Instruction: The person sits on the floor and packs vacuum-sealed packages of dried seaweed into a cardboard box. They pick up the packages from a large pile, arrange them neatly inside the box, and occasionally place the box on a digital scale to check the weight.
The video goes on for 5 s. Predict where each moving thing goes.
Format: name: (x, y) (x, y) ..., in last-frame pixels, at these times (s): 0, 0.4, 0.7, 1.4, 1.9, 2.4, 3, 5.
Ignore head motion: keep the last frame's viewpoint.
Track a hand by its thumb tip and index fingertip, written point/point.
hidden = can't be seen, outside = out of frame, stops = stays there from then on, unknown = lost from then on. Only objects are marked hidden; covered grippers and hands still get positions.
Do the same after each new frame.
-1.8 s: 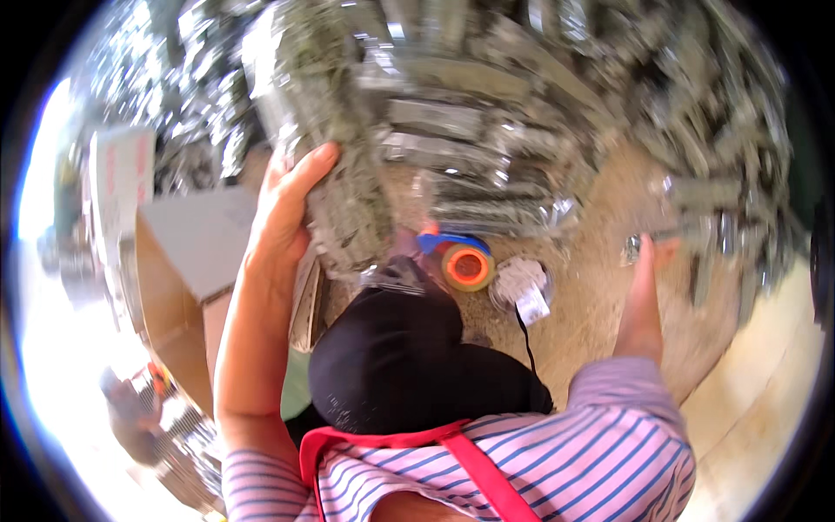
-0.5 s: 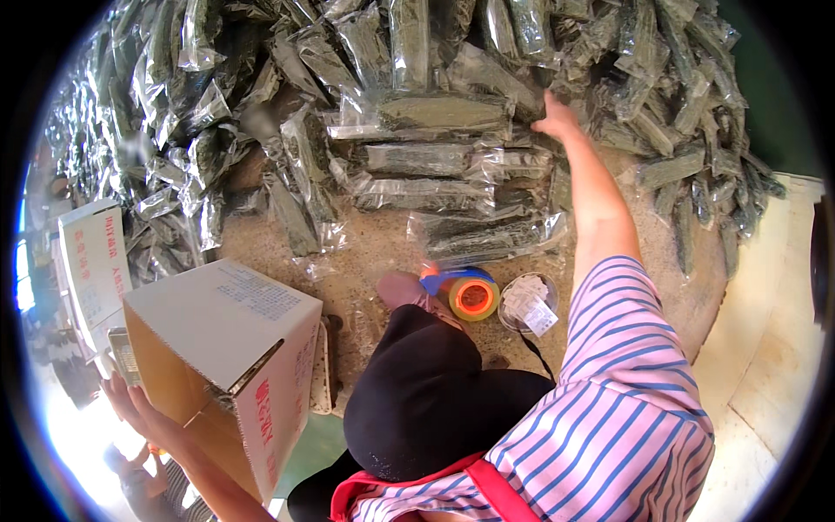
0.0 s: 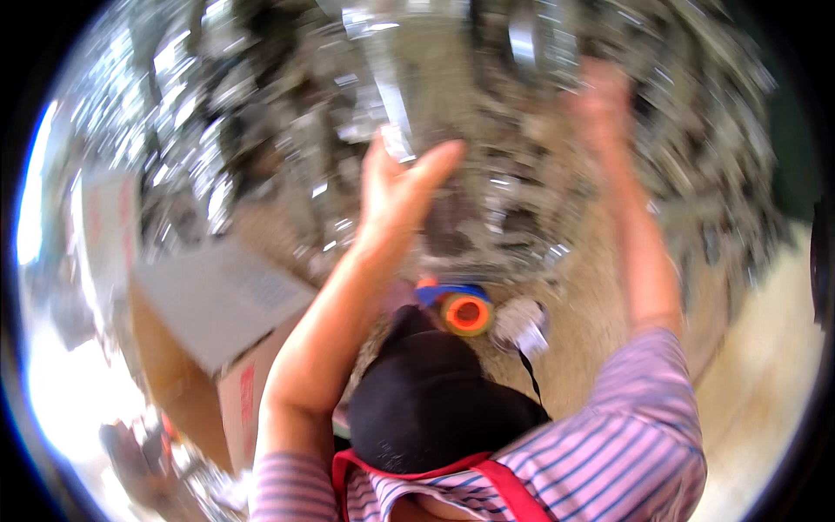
sealed seaweed package: (424, 111) (382, 184) (390, 149) (212, 352) (204, 351) stops
sealed seaweed package: hidden (636, 142) (531, 161) hidden hidden hidden hidden hidden
sealed seaweed package: hidden hidden hidden hidden hidden hidden (481, 48) (336, 144)
left hand: (466, 152)/(434, 123) (370, 220)/(335, 190) (321, 254)/(323, 154) (201, 352)/(215, 337) (165, 367)/(151, 352) (343, 288)/(312, 226) (371, 271)/(368, 229) (343, 185)/(350, 161)
right hand: (569, 132)/(600, 100) (599, 155)/(619, 139) (540, 210)/(554, 166) (375, 280)/(369, 239) (520, 171)/(529, 147) (440, 110)/(449, 86) (477, 49)/(486, 48) (628, 72)/(662, 77)

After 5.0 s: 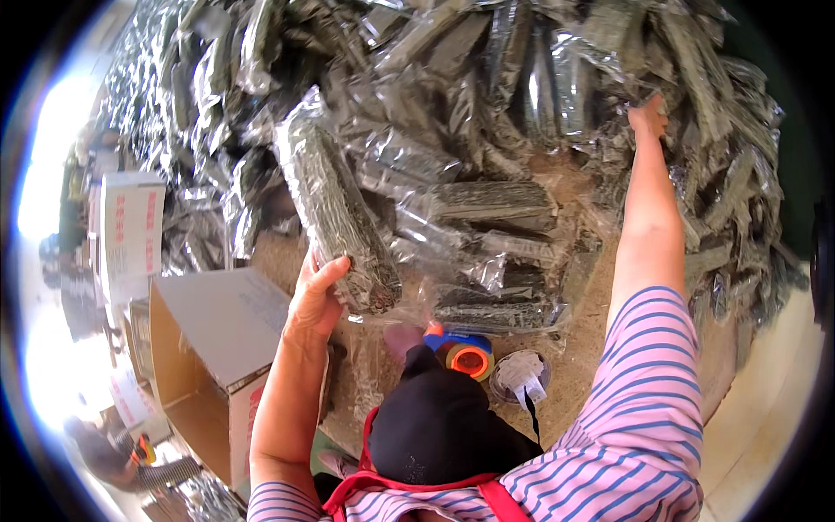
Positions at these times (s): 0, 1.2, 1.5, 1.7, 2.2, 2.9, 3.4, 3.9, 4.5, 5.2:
sealed seaweed package: (335, 209) (238, 386) (226, 393) stops
small white paper label: (530, 390) hidden hidden hidden hidden (529, 397) (524, 364) (530, 344) (203, 354) hidden
left hand: (339, 249)/(349, 224) (232, 377)/(242, 372) (204, 433)/(190, 406) (261, 487)/(236, 469) (292, 516)/(273, 499) (271, 481)/(263, 466) (294, 485)/(287, 470) (217, 426)/(194, 404) (251, 382)/(248, 363) (254, 420)/(232, 381)
right hand: (629, 105)/(664, 103) (303, 380)/(291, 342) (344, 361)/(329, 330) (380, 365)/(360, 344) (445, 368)/(443, 354) (522, 362)/(528, 356) (533, 356)/(538, 349) (547, 327)/(544, 319) (206, 317)/(193, 310) (207, 319)/(212, 279)

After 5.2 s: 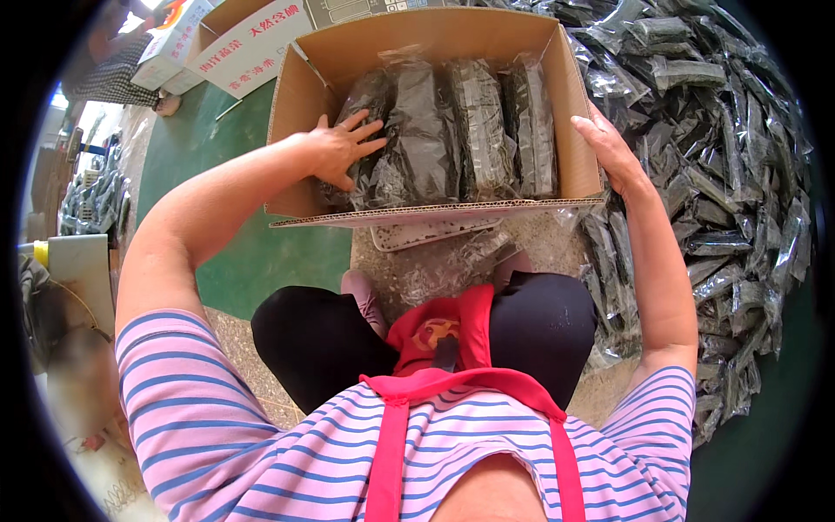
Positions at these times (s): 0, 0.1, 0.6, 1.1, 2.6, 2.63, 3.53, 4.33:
white cardboard box with red print: (434, 117) (434, 117) (407, 125) (169, 170) hidden hidden (161, 173) (161, 173)
sealed seaweed package: (359, 130) (353, 135) (343, 138) hidden hidden hidden hidden hidden
left hand: (358, 186)/(399, 132) (374, 188)/(405, 126) (268, 146)/(270, 141) (137, 220)/(131, 205) (696, 502)/(771, 423) (689, 478)/(756, 396) (433, 244)/(459, 226) (400, 289)/(425, 265)
right hand: (574, 116)/(574, 97) (567, 116)/(567, 95) (556, 171)/(539, 130) (193, 204)/(187, 176) (551, 291)/(558, 272) (550, 293)/(557, 274) (709, 330)/(722, 321) (553, 376)/(560, 373)

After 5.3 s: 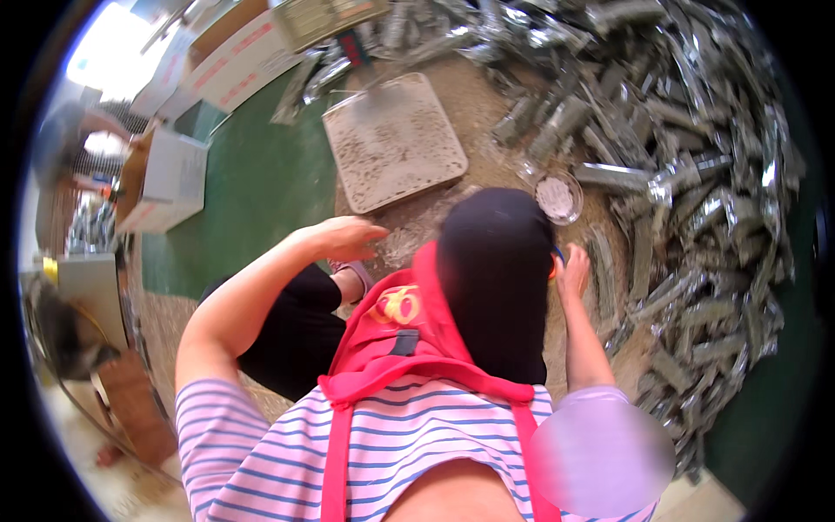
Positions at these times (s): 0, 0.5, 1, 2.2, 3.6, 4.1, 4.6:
white cardboard box with red print: (241, 52) (241, 52) (241, 52) (233, 156) (380, 100) (373, 110) (373, 110)
pair of sealed seaweed packages: hidden hidden hidden hidden (508, 24) outside outside
left hand: (367, 257)/(384, 236) (351, 127)/(356, 125) (247, 58)/(237, 38) (213, 192)/(213, 184) (438, 127)/(457, 116) (531, 4)/outside outside
right hand: (554, 260)/(565, 248) (499, 226)/(503, 213) (493, 211)/(497, 202) (545, 238)/(540, 235) (508, 40)/(521, 24) (565, 32)/outside outside

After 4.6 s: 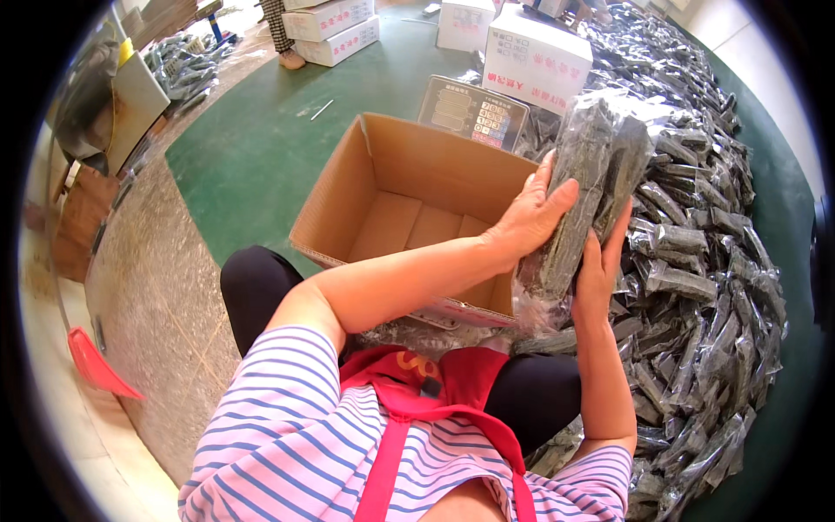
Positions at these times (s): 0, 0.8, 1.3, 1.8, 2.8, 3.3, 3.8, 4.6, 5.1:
pair of sealed seaweed packages: (587, 202) (484, 279) hidden hidden hidden hidden hidden (518, 257) (518, 257)
sealed seaweed package: hidden (610, 260) (595, 248) (592, 196) (486, 250) stops
sealed seaweed package: hidden hidden hidden (597, 262) (633, 256) (633, 256) hidden hidden hidden
sealed seaweed package: (678, 282) (678, 282) (678, 282) (678, 282) (694, 282) (624, 160) (614, 184) (401, 240) (420, 262)
sealed seaweed package: hidden hidden hidden hidden (679, 229) (679, 229) (651, 249) (620, 221) (604, 207)
left hand: (581, 185)/(564, 155) (486, 253)/(484, 255) (576, 161)/(570, 169) (565, 161)/(569, 177) (457, 227)/(451, 221) (634, 152)/(625, 146) (617, 151)/(623, 173) (423, 227)/(421, 232) (439, 267)/(403, 263)
right hand: (594, 230)/(625, 198) (512, 260)/(533, 214) (600, 268)/(601, 248) (602, 271)/(608, 266) (680, 274)/(680, 293) (648, 189)/(671, 186) (651, 257)/(666, 255) (536, 253)/(539, 215) (636, 259)/(637, 246)

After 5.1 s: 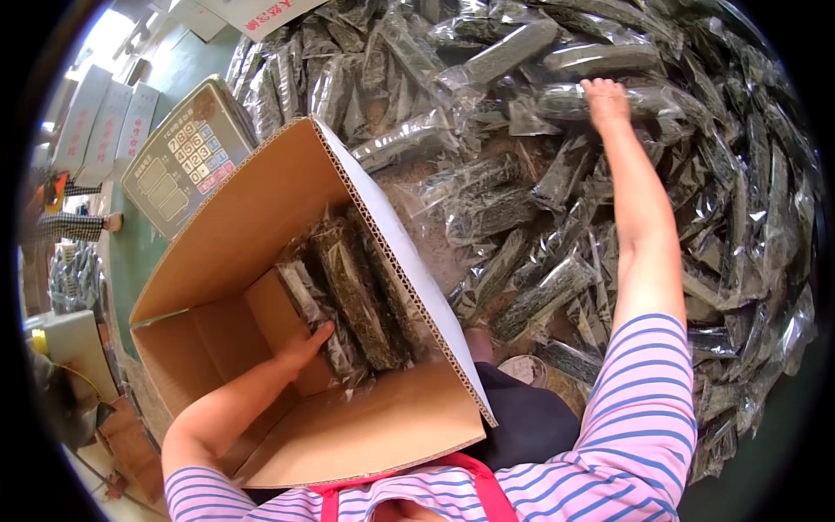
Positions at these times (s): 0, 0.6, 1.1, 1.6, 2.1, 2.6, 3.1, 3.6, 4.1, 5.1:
sealed seaweed package: (603, 102) (490, 217) (192, 387) (206, 409) (261, 349) (290, 282) hidden hidden hidden hidden
sealed seaweed package: hidden hidden hidden hidden hidden hidden (722, 369) (684, 370) (655, 479) (247, 301)
left hand: (335, 326)/(310, 330) (121, 495)/(142, 191) (140, 365)/(168, 317) (140, 447)/(182, 367) (253, 326)/(261, 321) (308, 296)/(294, 291) (130, 338)/(80, 271) (686, 392)/(684, 348) (692, 518)/(729, 408) (249, 314)/(245, 310)
right hand: (595, 102)/(586, 83) (690, 38)/(556, 9) (515, 145)/(538, 132) (367, 490)/(335, 343) (416, 382)/(390, 318) (435, 394)/(460, 268) (718, 351)/(720, 382) (677, 374)/(683, 384) (694, 395)/(715, 361) (615, 350)/(649, 314)

